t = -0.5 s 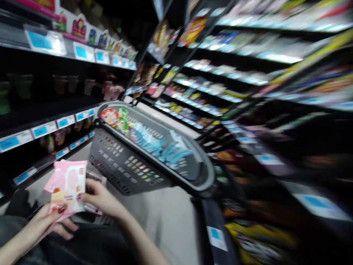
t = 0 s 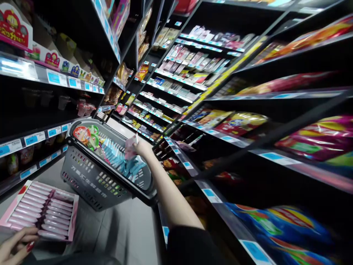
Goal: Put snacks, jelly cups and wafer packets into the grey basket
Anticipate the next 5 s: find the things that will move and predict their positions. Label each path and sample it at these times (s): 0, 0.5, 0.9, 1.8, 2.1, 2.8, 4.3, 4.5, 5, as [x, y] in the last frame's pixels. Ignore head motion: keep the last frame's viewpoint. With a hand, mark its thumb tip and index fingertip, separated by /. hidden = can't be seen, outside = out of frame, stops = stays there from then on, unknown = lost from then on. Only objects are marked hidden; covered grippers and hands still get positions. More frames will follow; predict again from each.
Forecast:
pink wafer packets: [131, 147] [125, 153] [120, 156] stops
stack of pink wafer packets: hidden hidden hidden [61, 184] [33, 237] [29, 227] [9, 211] [8, 211] [22, 234]
pink wafer packet: hidden hidden hidden hidden hidden hidden [58, 191] [59, 186] [41, 211]
right hand: [134, 142]/[135, 146] [128, 145]/[134, 146] [61, 198]/[62, 200] [70, 188]/[65, 184] [50, 213]/[42, 212] [57, 204]/[54, 204] [62, 195]/[64, 194] [67, 187]/[67, 183] [58, 196]/[52, 197]

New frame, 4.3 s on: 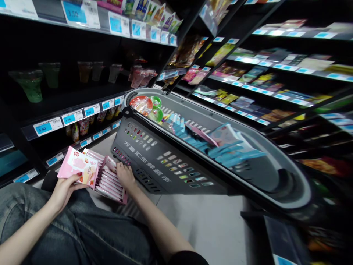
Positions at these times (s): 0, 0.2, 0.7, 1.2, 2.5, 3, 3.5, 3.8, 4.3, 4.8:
stack of pink wafer packets: [79, 167] [78, 166] [90, 186] [88, 180] [80, 168] [82, 169] [75, 165] [82, 175] [91, 178] [89, 178]
pink wafer packet: [111, 163] [113, 159] [102, 174] hidden hidden hidden hidden hidden hidden hidden
pink wafer packet: hidden hidden hidden hidden hidden hidden [113, 154] [105, 170] hidden hidden
left hand: [80, 172]/[79, 161] [80, 172]/[79, 161] [83, 176]/[91, 171] [89, 187]/[87, 166] [80, 176]/[77, 162] [81, 176]/[77, 160] [78, 171]/[74, 160] [86, 177]/[84, 165] [88, 189]/[87, 166] [88, 187]/[84, 165]
right hand: [115, 167]/[116, 167] [120, 161]/[120, 158] [117, 165]/[110, 165] [105, 172]/[101, 171] [120, 175]/[119, 174] [117, 172]/[116, 172] [122, 157]/[119, 155] [117, 163]/[111, 164] [107, 170]/[102, 168] [106, 170]/[103, 166]

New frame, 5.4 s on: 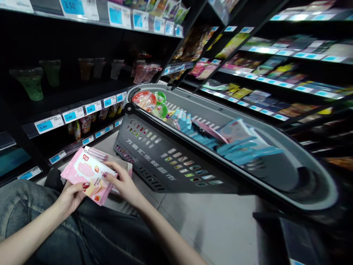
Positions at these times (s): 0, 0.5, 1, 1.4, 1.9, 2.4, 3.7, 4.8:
stack of pink wafer packets: [89, 175] [82, 167] [82, 167] [82, 167] [79, 163] [90, 174] [81, 169] [79, 169]
pink wafer packet: hidden hidden hidden [114, 168] [124, 154] [94, 171] hidden hidden
pink wafer packet: hidden hidden hidden hidden hidden hidden [115, 175] [99, 170]
left hand: [88, 182]/[85, 162] [80, 175]/[77, 158] [80, 175]/[78, 158] [81, 174]/[78, 157] [79, 170]/[75, 163] [86, 182]/[84, 163] [76, 169]/[73, 161] [81, 171]/[77, 163]
right hand: [103, 173]/[101, 165] [121, 168]/[120, 168] [119, 172]/[119, 171] [121, 170]/[119, 170] [136, 153]/[130, 153] [109, 167]/[106, 164] [118, 172]/[117, 172] [113, 163]/[107, 163]

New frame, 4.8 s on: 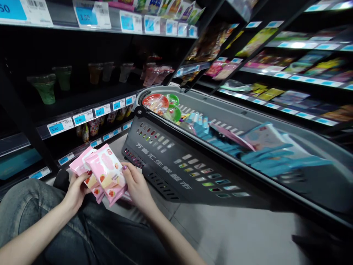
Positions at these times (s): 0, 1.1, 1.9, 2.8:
stack of pink wafer packets: [87, 171] [91, 172] [90, 171] [99, 179]
left hand: [90, 173]/[86, 165] [84, 171]/[84, 168] [82, 169]/[83, 163] [91, 176]/[91, 168]
right hand: [122, 167]/[116, 167] [126, 166]/[124, 166] [125, 181]/[126, 180] [114, 174]/[113, 177]

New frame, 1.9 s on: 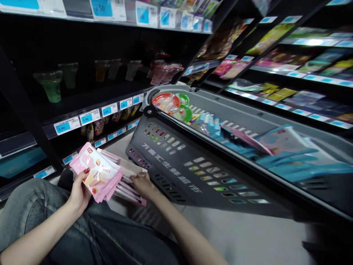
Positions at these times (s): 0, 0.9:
stack of pink wafer packets: [97, 172] [106, 181]
left hand: [89, 170]/[90, 164] [98, 178]/[97, 169]
right hand: [131, 182]/[131, 181] [123, 176]/[121, 180]

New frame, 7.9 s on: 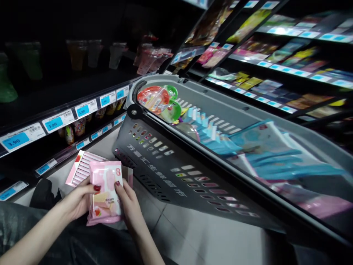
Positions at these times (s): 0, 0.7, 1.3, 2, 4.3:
bunch of pink wafer packets: [105, 192] [110, 192] [106, 185] [104, 187] outside
left hand: [100, 191]/[105, 172] [105, 186]/[101, 171] [99, 179]/[94, 167] [95, 172]/[96, 169] unknown
right hand: [114, 182]/[109, 176] [126, 181]/[120, 180] [133, 178]/[130, 177] [112, 188]/[114, 177] outside/[334, 131]

